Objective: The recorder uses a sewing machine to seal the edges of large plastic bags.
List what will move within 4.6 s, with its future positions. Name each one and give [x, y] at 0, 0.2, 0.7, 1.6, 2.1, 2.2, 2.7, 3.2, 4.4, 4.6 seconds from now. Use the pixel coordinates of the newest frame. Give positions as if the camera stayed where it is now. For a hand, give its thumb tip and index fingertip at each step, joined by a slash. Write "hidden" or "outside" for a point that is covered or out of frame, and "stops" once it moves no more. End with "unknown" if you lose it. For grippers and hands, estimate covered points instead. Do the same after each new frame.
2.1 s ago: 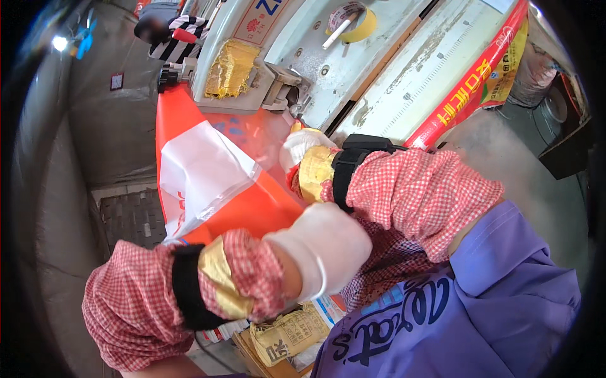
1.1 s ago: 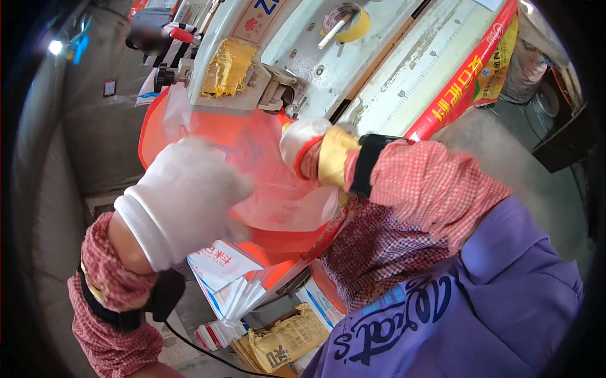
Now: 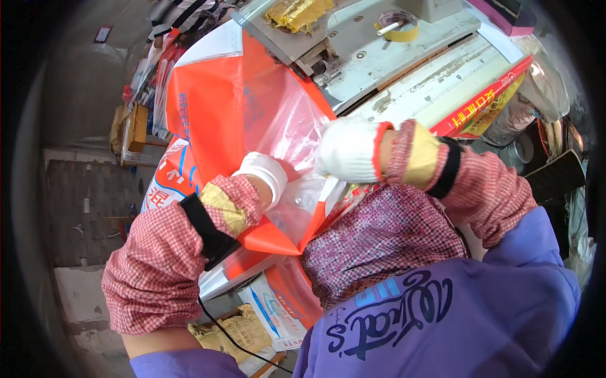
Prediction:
orange and white plastic bag with liner: [223, 142] [228, 129] [226, 148] [202, 113] [184, 100] [173, 113] [173, 177] [195, 227] [201, 353] outside
left hand: [264, 196]/[266, 189] [272, 190]/[276, 189] [360, 217]/[365, 216] [337, 148]/[333, 143] [240, 142]/[239, 141] [171, 172]/[174, 165] [197, 229]/[176, 210] [178, 287]/[176, 279] outside outside
right hand: [344, 162]/[337, 162] [353, 120]/[336, 118] [337, 142]/[344, 120] [322, 115]/[319, 109] [307, 123]/[297, 97] [296, 116]/[284, 103] [270, 132]/[260, 123] [291, 344]/[281, 347] [222, 220]/[215, 211] [194, 266]/[189, 260]

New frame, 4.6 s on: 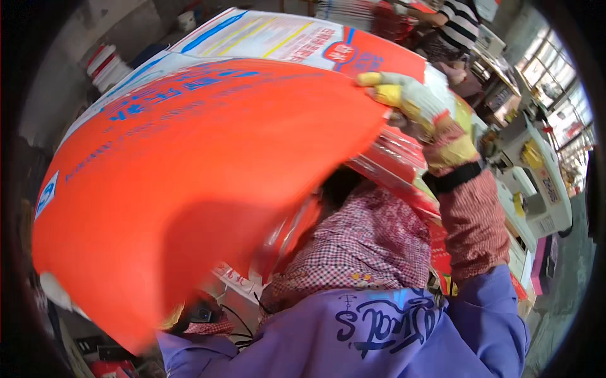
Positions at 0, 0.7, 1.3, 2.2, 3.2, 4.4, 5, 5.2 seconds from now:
orange and white plastic bag with liner: [180, 142] [228, 208] [235, 199] [247, 224] stops
orange and white plastic bag with liner: [327, 52] [327, 52] [327, 52] [349, 60] [351, 72] [325, 85] [337, 105] [328, 103]
left hand: [74, 288]/[43, 228] [232, 277]/[233, 280] [234, 264]/[219, 263] [419, 128]/[417, 121] [412, 108]/[408, 114] unknown
right hand: [374, 92]/[363, 83] [304, 183]/[303, 181] [299, 202]/[296, 206] [547, 330]/[527, 302] [408, 136]/[409, 138] [418, 78]/[407, 80] [386, 97]/[384, 81] [388, 117]/[386, 90]

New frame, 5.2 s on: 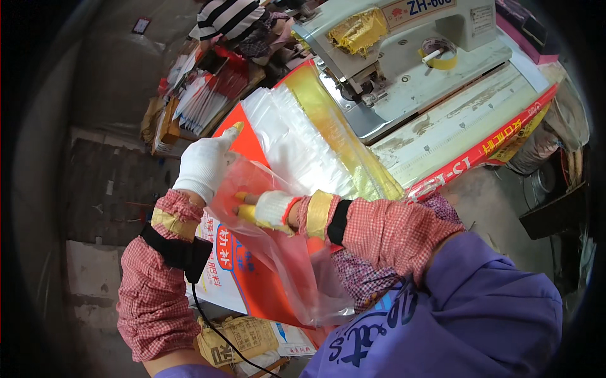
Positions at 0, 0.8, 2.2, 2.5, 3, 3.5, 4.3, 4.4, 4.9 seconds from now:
orange and white plastic bag with liner: [241, 255] [254, 231] [272, 225] [300, 242] [316, 227] [315, 231] [304, 183] [305, 205] [273, 121]
left hand: [226, 155]/[237, 131] [219, 34]/[214, 33] [210, 59]/[212, 55] [301, 80]/[297, 81] [332, 93]/[331, 88] [328, 111]/[331, 109] [354, 99]/[347, 94] [394, 112]/[387, 105] [390, 230]/[334, 197]
right hand: [263, 227]/[239, 215] [336, 276]/[332, 272] [339, 177]/[337, 168] [366, 198]/[362, 190] [434, 202]/[426, 190] [442, 226]/[436, 218] [360, 118]/[366, 118] [370, 120]/[374, 122] [360, 138]/[354, 129]

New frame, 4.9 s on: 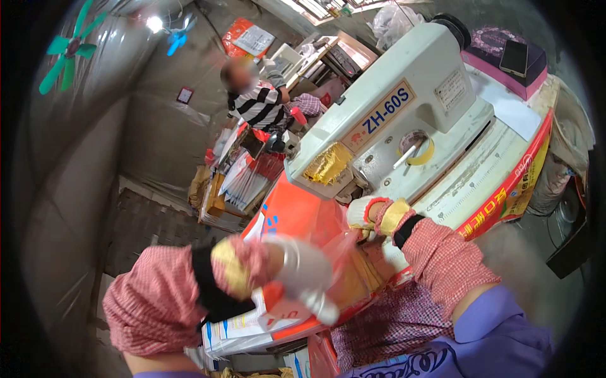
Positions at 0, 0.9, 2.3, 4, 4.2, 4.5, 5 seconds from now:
orange and white plastic bag with liner: [289, 222] [298, 254] [304, 257] [281, 230] [261, 215] [250, 210] [248, 252]
left hand: [331, 317]/[303, 293] [354, 354]/[348, 345] [367, 353]/[358, 345] [359, 283]/[355, 280] [343, 231]/[339, 228] [310, 239]/[308, 237] [217, 249]/[196, 225]
right hand: [361, 232]/[357, 224] [342, 286]/[338, 279] [344, 245]/[345, 237] [354, 238]/[358, 231] [340, 244]/[331, 231] [329, 247]/[326, 214] [290, 275]/[295, 268]

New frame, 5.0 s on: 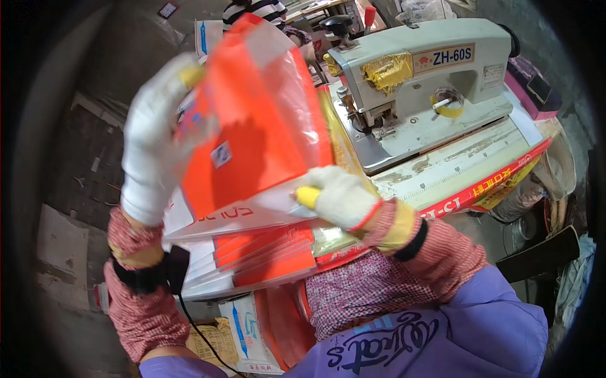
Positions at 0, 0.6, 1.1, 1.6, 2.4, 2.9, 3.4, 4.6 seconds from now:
orange and white plastic bag with liner: [241, 151] [229, 214] [213, 251] [204, 265] [204, 302] [214, 334] [208, 333] [270, 334]
left hand: [224, 118]/[211, 64] [209, 246]/[212, 234] [263, 308]/[268, 297] [254, 325]/[253, 318] [272, 371]/[268, 362] [262, 369]/[264, 362] [250, 358]/[247, 348] [306, 367]/[311, 366]
right hand: [300, 192]/[301, 186] [345, 234]/[334, 238] [310, 218]/[312, 211] [318, 195]/[320, 189] [284, 250]/[286, 244] [278, 214]/[266, 195] [322, 213]/[310, 199] [304, 273]/[302, 268]

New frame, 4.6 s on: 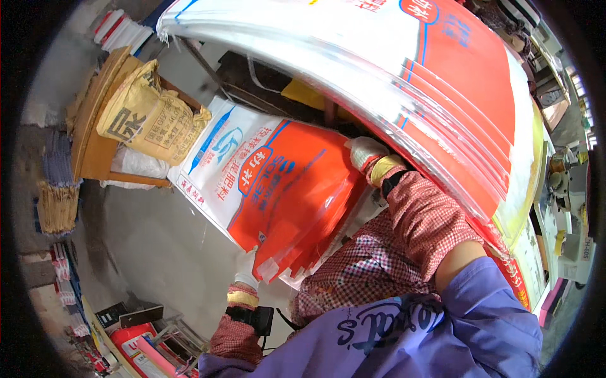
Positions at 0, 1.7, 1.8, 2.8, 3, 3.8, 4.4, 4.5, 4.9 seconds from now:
orange and white plastic bag with liner: [267, 184] [453, 288] stops
orange and white plastic bag with liner: [407, 38] [382, 18] [385, 18] [381, 46] [382, 49] [344, 48] [323, 49] [321, 45] [381, 46]
left hand: [258, 248]/[261, 249] [508, 125]/[506, 118] [509, 127]/[507, 122] [543, 78]/[540, 81] [555, 76]/[554, 72] unknown
right hand: [356, 161]/[357, 154] [537, 195]/[529, 186] [540, 196]/[531, 188] [511, 191]/[511, 189] [542, 181]/[548, 167] [529, 92]/[527, 77] [526, 101]/[497, 77] [504, 102]/[486, 77] [453, 237]/[452, 228]

